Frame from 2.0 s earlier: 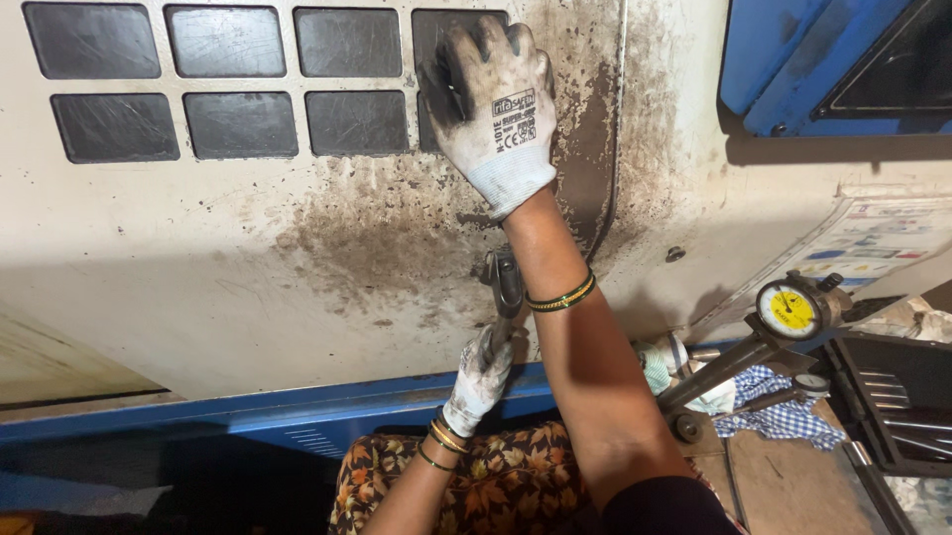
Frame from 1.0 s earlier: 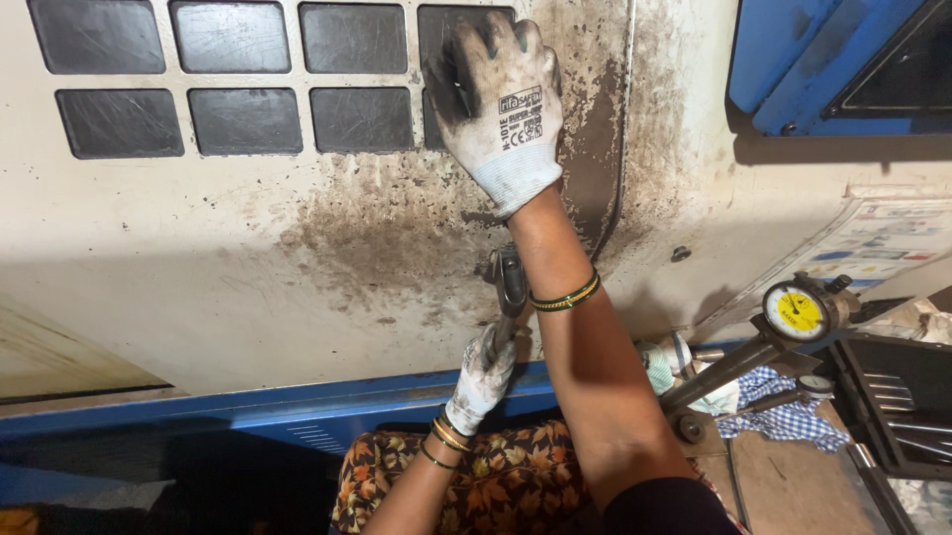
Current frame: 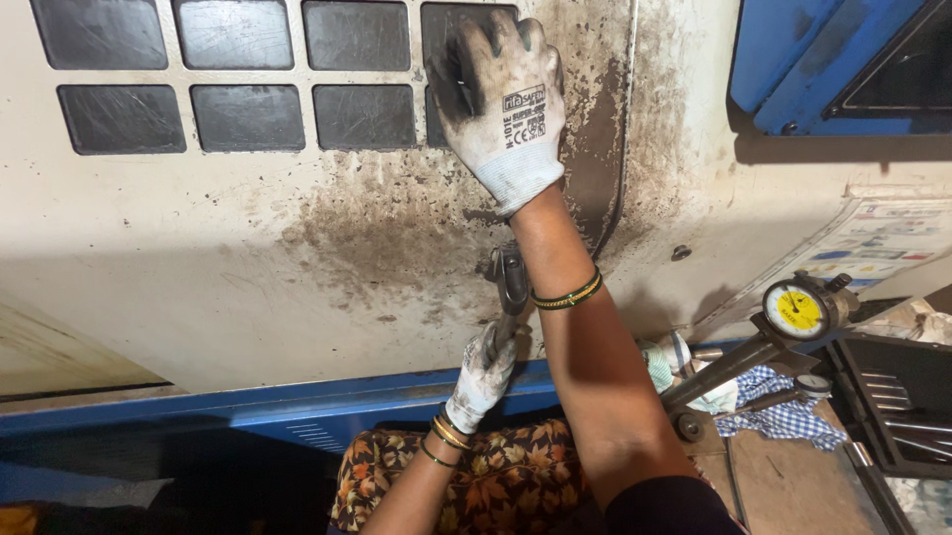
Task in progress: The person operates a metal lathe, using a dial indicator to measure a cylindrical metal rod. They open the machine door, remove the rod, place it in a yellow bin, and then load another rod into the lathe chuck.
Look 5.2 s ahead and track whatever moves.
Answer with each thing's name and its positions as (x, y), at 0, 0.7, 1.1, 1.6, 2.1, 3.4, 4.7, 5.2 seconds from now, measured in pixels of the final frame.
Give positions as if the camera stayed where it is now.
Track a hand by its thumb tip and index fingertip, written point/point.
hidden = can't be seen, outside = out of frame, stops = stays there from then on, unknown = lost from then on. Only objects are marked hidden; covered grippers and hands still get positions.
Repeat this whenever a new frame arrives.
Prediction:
right hand: (440, 73)/(466, 27) (438, 72)/(463, 31) (440, 73)/(463, 33) (441, 70)/(466, 33) (444, 71)/(473, 29) (444, 78)/(473, 32) (470, 143)/(480, 137) (480, 284)/(481, 277)

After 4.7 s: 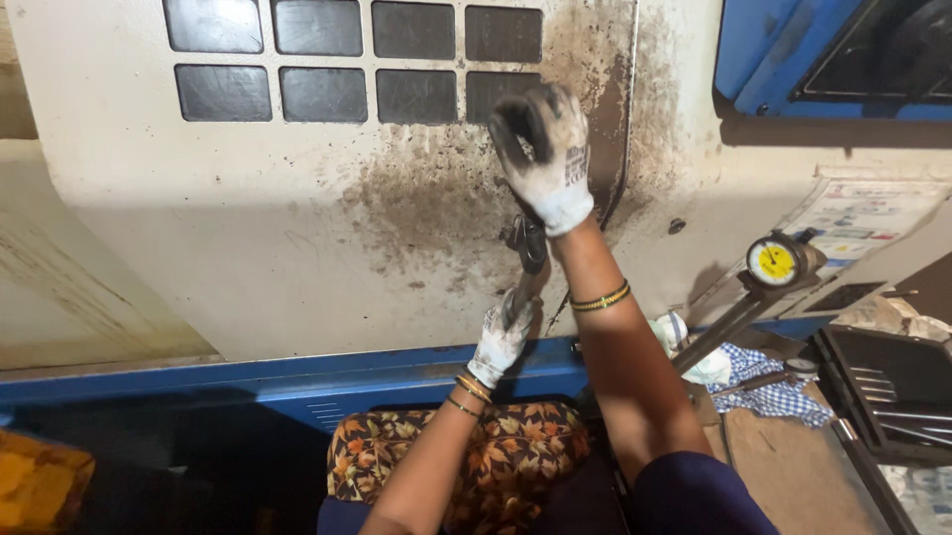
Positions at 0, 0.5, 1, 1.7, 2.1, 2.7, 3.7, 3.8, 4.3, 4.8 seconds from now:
white sliding lathe door: (373, 155) (373, 155) (373, 155) (373, 155) (373, 155) (373, 155) (373, 155) (373, 155) (373, 155) (341, 165)
left hand: (523, 321)/(534, 306) (520, 319)/(527, 298) (522, 327)/(530, 310) (527, 316)/(530, 307) (528, 314)/(529, 307) (529, 314)/(528, 308) (525, 317)/(533, 299) (524, 319)/(534, 301) (519, 322)/(519, 306) (496, 322)/(507, 303)
right hand: (492, 120)/(500, 114) (500, 243)/(501, 236) (498, 246)/(497, 236) (494, 250)/(496, 239) (494, 250)/(497, 239) (493, 252)/(499, 241) (510, 245)/(509, 238) (527, 251)/(524, 243) (496, 253)/(495, 243) (604, 281)/(591, 273)

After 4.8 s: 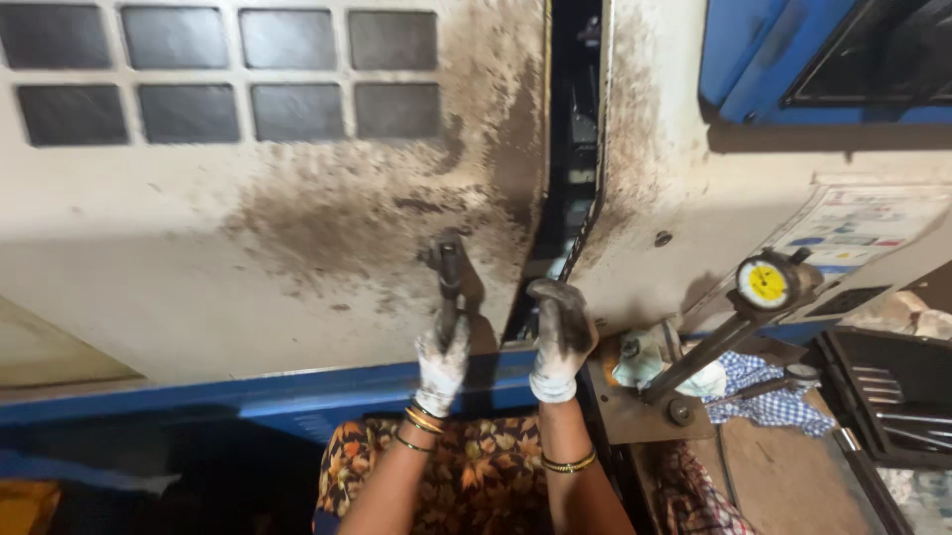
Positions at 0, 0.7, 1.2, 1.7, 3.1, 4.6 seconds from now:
white sliding lathe door: (250, 178) (127, 200) (99, 187) stops
steel rod with shiny machined ends: hidden (483, 116) (483, 116) (483, 116) (483, 116) (547, 112)
left hand: (459, 332)/(468, 313) (345, 321)/(336, 315) (276, 321)/(276, 331) (251, 332)/(238, 344) (251, 330)/(249, 344) (244, 327)/(242, 335)
right hand: (551, 296)/(539, 286) (594, 344)/(583, 315) (508, 255)/(517, 233) (475, 148)/(481, 128) (532, 162)/(538, 147) (554, 122)/(543, 124)

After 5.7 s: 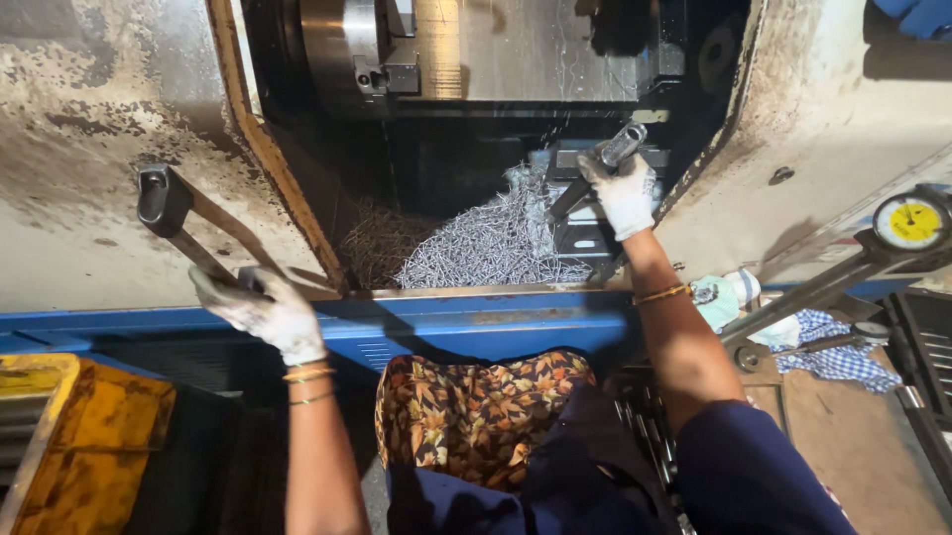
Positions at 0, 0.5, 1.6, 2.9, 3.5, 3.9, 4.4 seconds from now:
steel rod with shiny machined ends: (595, 172) (584, 204) (539, 262) (710, 436) (701, 427) (702, 437) (718, 417)
dark steel rod with one shiny end: (933, 446) (933, 446) (933, 446) (933, 446) (933, 446) (933, 446) outside
left hand: (254, 268)/(198, 271) (469, 297)/(459, 273) (515, 296)/(501, 261) (634, 459)/(661, 452) (650, 449)/(671, 439) (677, 455)/(696, 427) (826, 506)/(859, 477)
right hand: (585, 164)/(598, 153) (564, 198)/(579, 183) (521, 261)/(535, 241) (703, 435)/(731, 419) (697, 415)/(716, 406) (847, 446)/(908, 454) (877, 460)/(945, 479)

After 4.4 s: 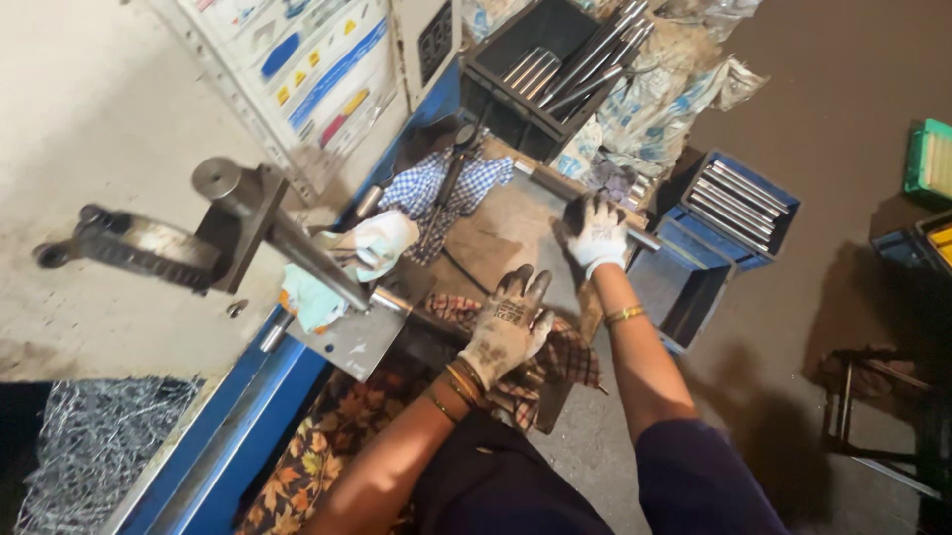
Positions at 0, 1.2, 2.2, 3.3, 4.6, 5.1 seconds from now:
dark steel rod with one shiny end: (586, 202) (544, 282) (493, 324) outside outside outside
left hand: (548, 315)/(543, 274) (564, 326)/(555, 286) (511, 354)/(494, 311) outside unknown
right hand: (555, 223)/(590, 194) (574, 324)/(583, 309) (565, 367)/(553, 343) outside outside outside

